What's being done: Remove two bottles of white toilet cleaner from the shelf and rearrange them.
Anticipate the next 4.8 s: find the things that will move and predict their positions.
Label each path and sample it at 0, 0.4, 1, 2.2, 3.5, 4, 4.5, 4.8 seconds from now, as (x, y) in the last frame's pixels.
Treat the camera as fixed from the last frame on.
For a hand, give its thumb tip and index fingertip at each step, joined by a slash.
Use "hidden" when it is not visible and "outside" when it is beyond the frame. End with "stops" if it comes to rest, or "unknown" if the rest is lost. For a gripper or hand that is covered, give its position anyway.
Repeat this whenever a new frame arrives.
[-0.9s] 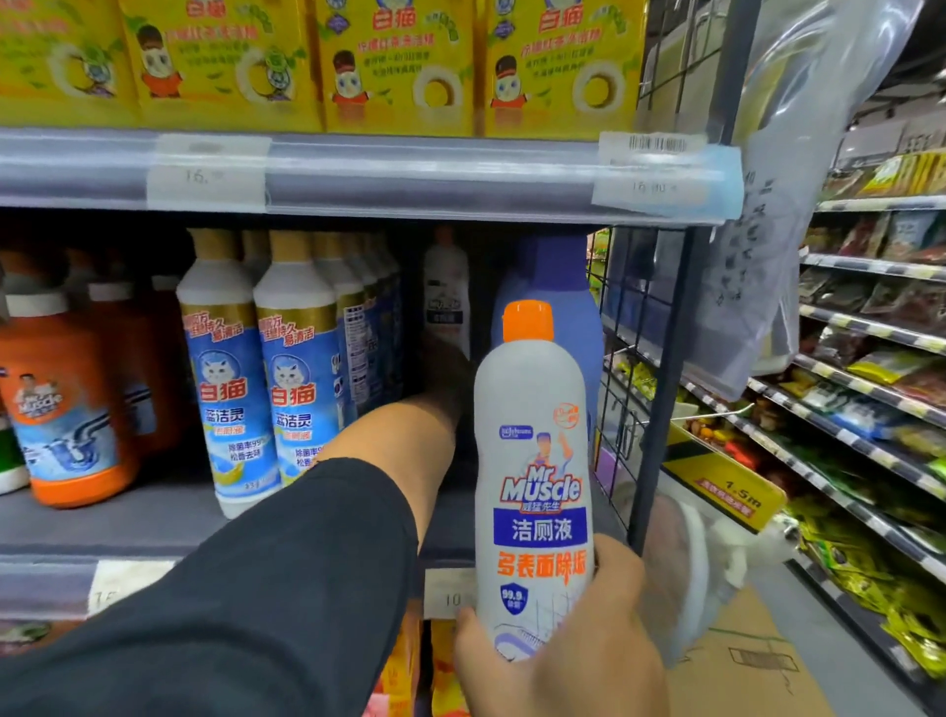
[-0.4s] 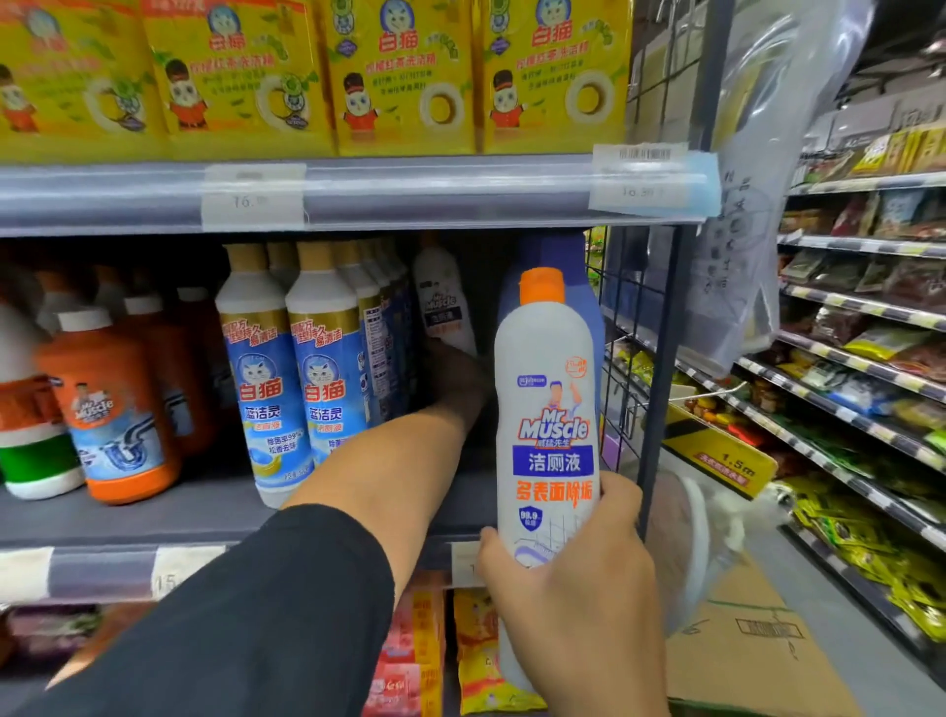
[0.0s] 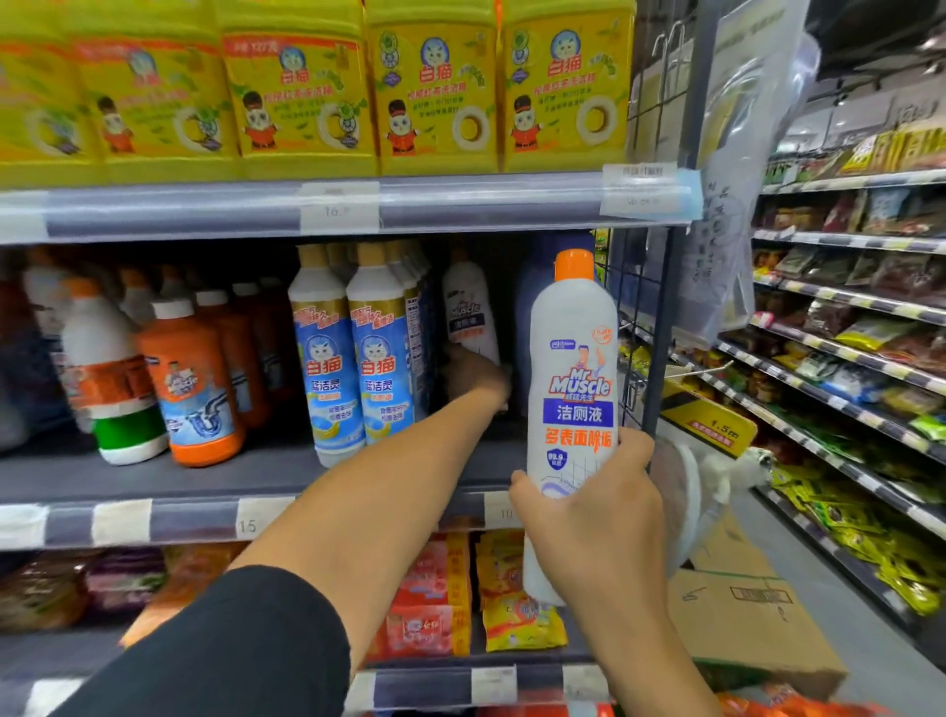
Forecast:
white Mr Muscle toilet cleaner bottle: (572, 417) (560, 467) (212, 607) outside (14, 344) (21, 351) stops
white Mr Muscle toilet cleaner bottle: hidden (473, 366) (297, 531) outside outside outside outside outside
right hand: (514, 474)/(596, 445) (494, 521)/(594, 493) (222, 663)/(384, 627) outside (16, 401)/(95, 375) (1, 503)/(56, 465) (78, 549)/(111, 491) (82, 543)/(117, 486)

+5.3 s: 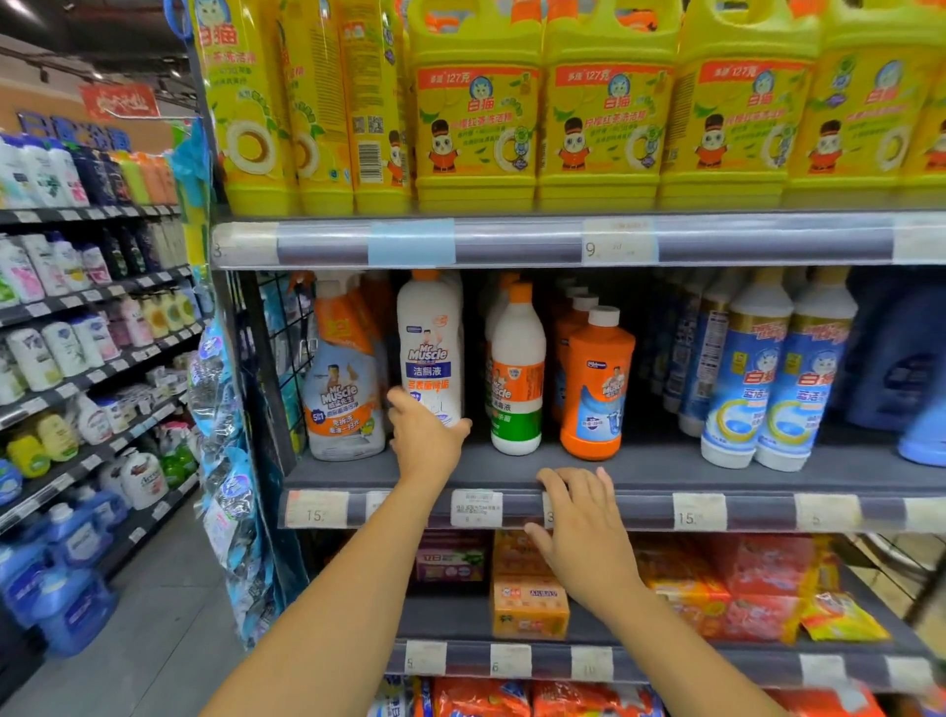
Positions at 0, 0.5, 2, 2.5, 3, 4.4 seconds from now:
white bottle with blue cat label: (746, 370) (746, 370) (746, 370) (746, 370) (724, 364) (724, 369)
white bottle with blue cat label: (806, 371) (806, 371) (806, 371) (806, 371) (782, 366) (759, 370)
blue bleach bottle: (930, 414) (930, 414) (930, 414) (930, 414) (930, 414) outside
left hand: (471, 422)/(412, 396) (519, 440)/(489, 406) (561, 441)/(503, 419) (593, 435)/(558, 410) (766, 452)/(717, 415) (909, 430)/(883, 406)
right hand: (527, 522)/(539, 474) (587, 437)/(639, 397) (579, 441)/(619, 424) (744, 448)/(746, 428) (770, 452)/(793, 431) (944, 435)/outside

